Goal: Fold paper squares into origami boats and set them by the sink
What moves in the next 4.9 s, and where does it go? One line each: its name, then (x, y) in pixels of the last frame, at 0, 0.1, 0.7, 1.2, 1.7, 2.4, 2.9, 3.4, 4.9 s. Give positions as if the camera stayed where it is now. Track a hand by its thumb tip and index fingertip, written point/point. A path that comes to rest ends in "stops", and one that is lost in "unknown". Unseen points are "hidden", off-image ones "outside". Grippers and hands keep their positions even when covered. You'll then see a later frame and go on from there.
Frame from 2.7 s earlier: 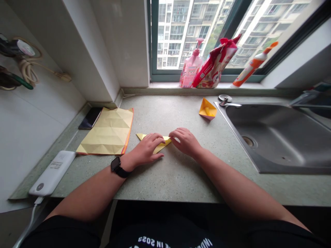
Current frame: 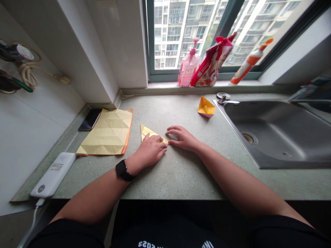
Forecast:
folded yellow origami paper: (152, 136) (152, 136) (152, 135) (151, 135) (155, 139) (162, 141) (164, 141) (164, 138) (166, 137)
left hand: (166, 150)/(166, 149) (164, 149)/(164, 149) (159, 148)/(159, 150) (159, 147)/(159, 150) (152, 136)/(152, 131) (159, 150)/(160, 131) (159, 149)/(162, 131) (161, 150)/(158, 124) (162, 138)/(161, 141)
right hand: (168, 142)/(165, 136) (168, 143)/(165, 136) (167, 143)/(164, 136) (162, 145)/(162, 132) (174, 132)/(171, 127) (173, 130)/(169, 130) (168, 138)/(167, 131) (167, 139)/(166, 125) (169, 140)/(166, 128)

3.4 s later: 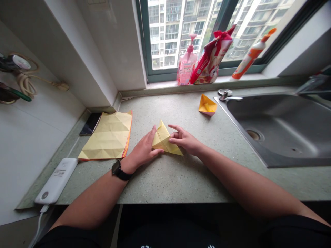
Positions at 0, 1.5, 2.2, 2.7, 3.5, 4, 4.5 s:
folded yellow origami paper: (164, 140) (167, 138) (161, 140) (165, 141) (163, 140) (162, 141) (166, 147)
left hand: (162, 152)/(158, 125) (161, 141)/(162, 143) (164, 148)/(160, 129) (159, 143)/(163, 142) (173, 164)/(175, 147) (173, 169)/(175, 148) (166, 150)/(167, 138)
right hand: (168, 141)/(166, 126) (169, 142)/(166, 129) (171, 140)/(166, 140) (171, 140)/(166, 139) (170, 138)/(165, 137) (168, 140)/(163, 135) (165, 144)/(162, 135)

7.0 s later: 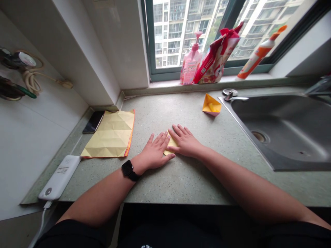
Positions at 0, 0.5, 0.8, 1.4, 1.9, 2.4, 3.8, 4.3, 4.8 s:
left hand: (174, 156)/(170, 137) (174, 156)/(171, 138) (170, 153)/(166, 136) (168, 158)/(171, 140) (160, 146)/(165, 148) (162, 149)/(164, 150) (163, 146)/(169, 144) (160, 147)/(170, 147) (161, 148)/(167, 149)
right hand: (166, 148)/(168, 131) (167, 148)/(169, 131) (168, 148)/(169, 130) (168, 143)/(169, 127) (175, 138)/(168, 132) (172, 146)/(170, 149) (172, 137)/(172, 135) (172, 141)/(172, 132) (170, 144)/(170, 132)

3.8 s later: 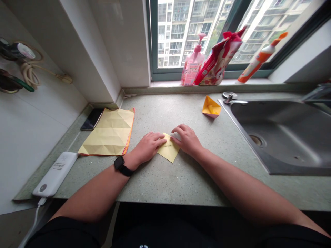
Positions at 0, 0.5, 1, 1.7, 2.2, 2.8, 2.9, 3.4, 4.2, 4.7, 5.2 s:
left hand: (162, 146)/(168, 144) (158, 147)/(169, 147) (160, 148)/(166, 149) (154, 148)/(167, 150) (151, 148)/(160, 151) (151, 143)/(161, 141) (156, 149)/(166, 147) (160, 152)/(167, 151) (154, 145)/(151, 150) (162, 155)/(166, 149) (163, 157)/(166, 152)
right hand: (172, 137)/(171, 135) (171, 141)/(171, 132) (169, 144)/(169, 132) (170, 143)/(166, 135) (169, 146)/(164, 141) (169, 146)/(165, 140) (169, 146)/(165, 140) (169, 145)/(167, 133) (178, 143)/(174, 133) (179, 141)/(174, 133) (178, 136)/(173, 132)

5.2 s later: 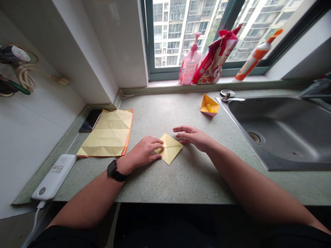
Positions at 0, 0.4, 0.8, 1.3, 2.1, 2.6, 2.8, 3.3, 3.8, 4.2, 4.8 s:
folded yellow origami paper: (169, 148) (168, 149) (170, 146) (171, 142) (167, 139) (163, 140) stops
left hand: (162, 157)/(165, 152) (162, 155)/(166, 147) (161, 142)/(161, 135) (158, 143)/(158, 146) (162, 145)/(163, 133) (157, 148)/(163, 149) (160, 149)/(163, 151) (162, 144)/(159, 151) (159, 142)/(158, 141) (161, 146)/(167, 145) (163, 147)/(166, 144)
right hand: (176, 135)/(172, 132) (175, 143)/(170, 129) (172, 146)/(166, 133) (170, 149)/(171, 126) (175, 135)/(168, 135) (169, 147)/(166, 148) (169, 146)/(165, 142) (170, 143)/(174, 148) (168, 140)/(170, 142) (170, 139)/(168, 138) (165, 145)/(163, 132)

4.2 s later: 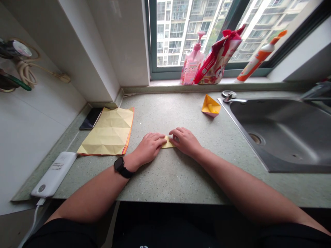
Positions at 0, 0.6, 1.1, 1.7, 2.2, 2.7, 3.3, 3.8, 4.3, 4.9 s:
left hand: (162, 146)/(168, 144) (163, 146)/(167, 144) (164, 146)/(167, 141) (164, 146)/(167, 142) (162, 147)/(162, 135) (150, 148)/(155, 133) (161, 146)/(162, 133) (160, 147)/(163, 135) (158, 144)/(165, 134) (164, 143)/(164, 127)
right hand: (171, 138)/(169, 137) (166, 144)/(164, 131) (164, 145)/(163, 131) (176, 142)/(172, 128) (169, 147)/(166, 132) (169, 146)/(166, 133) (175, 146)/(171, 130) (170, 144)/(168, 138) (170, 144)/(168, 139) (171, 143)/(171, 145)

